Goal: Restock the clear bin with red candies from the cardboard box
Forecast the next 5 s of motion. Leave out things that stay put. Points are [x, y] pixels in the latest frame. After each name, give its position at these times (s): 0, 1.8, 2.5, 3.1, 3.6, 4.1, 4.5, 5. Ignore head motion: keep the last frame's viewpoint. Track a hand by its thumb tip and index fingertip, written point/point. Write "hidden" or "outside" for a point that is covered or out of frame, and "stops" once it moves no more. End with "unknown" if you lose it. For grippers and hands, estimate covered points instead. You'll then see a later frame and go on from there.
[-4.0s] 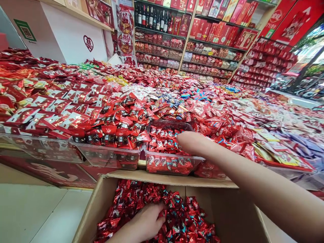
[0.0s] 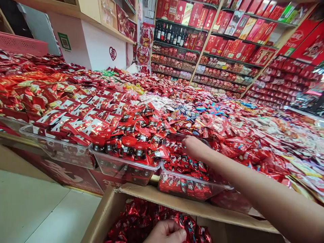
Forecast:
red wrapped candy: hidden hidden hidden [177, 232] [187, 239] [192, 231] [190, 239] outside
left hand: [186, 231]/[183, 238] [179, 215]/[179, 220] [179, 227]/[178, 225] [176, 239]/[181, 226] [186, 240]/[181, 223] [191, 229]/[191, 223] [186, 224]/[186, 227] [189, 229]/[187, 229]

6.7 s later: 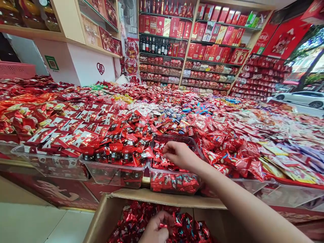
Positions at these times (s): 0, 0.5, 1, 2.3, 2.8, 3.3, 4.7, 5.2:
red wrapped candy: [164, 227] [171, 222] [174, 218] hidden hidden [174, 217] [164, 149] hidden
left hand: [168, 233]/[173, 224] [176, 227]/[174, 213] [174, 216]/[173, 205] [166, 223]/[170, 207] [163, 241]/[167, 224] [163, 218]/[168, 211] [171, 218]/[173, 212] [174, 217]/[174, 219]
right hand: [166, 158]/[164, 157] [172, 239]/[173, 242] [180, 227]/[180, 229] unknown

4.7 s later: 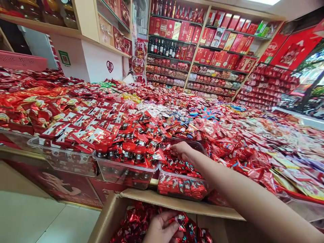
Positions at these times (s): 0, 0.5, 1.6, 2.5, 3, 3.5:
red wrapped candy: [180, 221] [183, 225] [217, 198] [185, 168] hidden hidden
left hand: [180, 222]/[180, 216] [183, 221]/[182, 224] [179, 230]/[181, 233] [177, 235]/[183, 236] outside/[171, 225] [170, 221]/[173, 224]
right hand: [170, 147]/[170, 150] [186, 162]/[183, 163] [222, 196]/[224, 200] [187, 183]/[189, 181] outside unknown

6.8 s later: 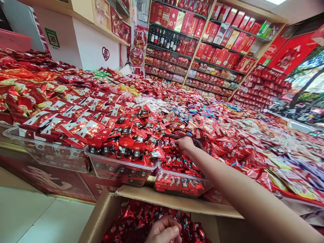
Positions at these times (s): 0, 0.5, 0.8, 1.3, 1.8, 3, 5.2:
red wrapped candy: hidden hidden hidden [186, 232] [181, 231] [176, 241] [171, 150]
left hand: [178, 225]/[179, 230] [175, 234]/[178, 222] unknown
right hand: [175, 138]/[174, 140] [190, 159]/[191, 161] unknown

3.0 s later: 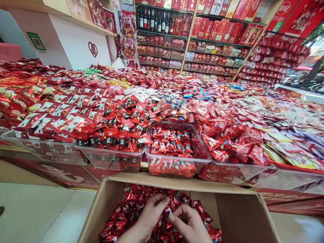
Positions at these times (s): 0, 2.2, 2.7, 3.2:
red wrapped candy: [168, 215] [162, 138] hidden hidden
right hand: [170, 215]/[174, 220] [165, 145]/[162, 133] [165, 135]/[165, 131] [165, 152]/[165, 143]

